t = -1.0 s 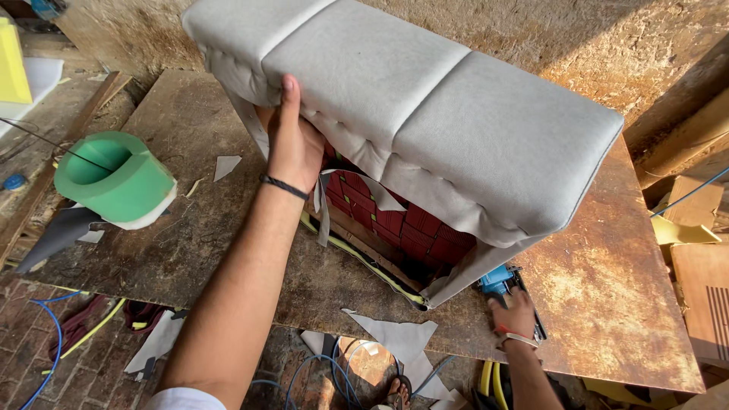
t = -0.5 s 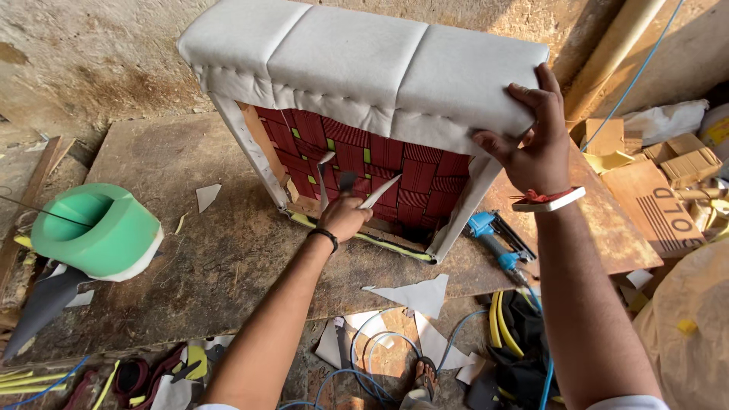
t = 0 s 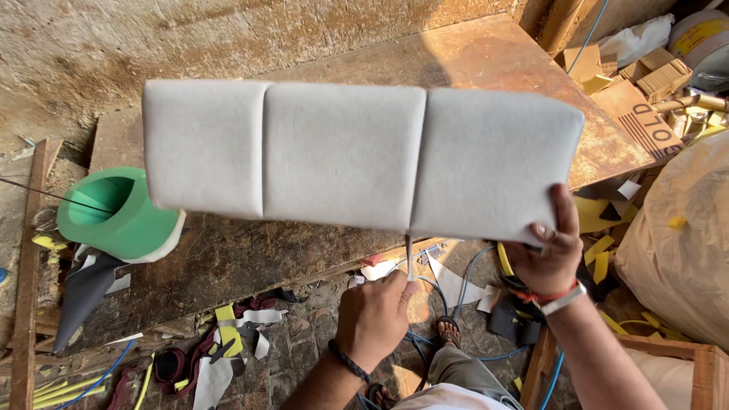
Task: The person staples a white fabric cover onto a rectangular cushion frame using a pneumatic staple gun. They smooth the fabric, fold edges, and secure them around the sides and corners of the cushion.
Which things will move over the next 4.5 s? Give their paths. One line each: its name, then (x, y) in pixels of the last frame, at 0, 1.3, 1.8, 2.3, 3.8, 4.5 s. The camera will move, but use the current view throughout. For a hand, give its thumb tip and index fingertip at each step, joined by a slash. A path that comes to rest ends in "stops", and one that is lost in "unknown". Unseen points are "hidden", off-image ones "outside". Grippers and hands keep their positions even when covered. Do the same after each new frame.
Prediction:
white upholstered cushion frame: (359, 159) (373, 203) stops
blue pneumatic staple gun: (502, 161) (502, 161) (502, 161) (502, 161) (476, 163) (389, 21)
white fabric pull strip: (409, 257) hidden (440, 321) (440, 315) outside outside
left hand: (411, 282)/(403, 291) (438, 306)/(436, 310) (450, 326)/(447, 341) (451, 328)/(444, 342) outside outside
right hand: (504, 234)/(547, 201) (394, 188)/(416, 193) (396, 179)/(413, 186) (400, 183)/(413, 187) (466, 172)/(481, 155) (371, 32)/(379, 36)

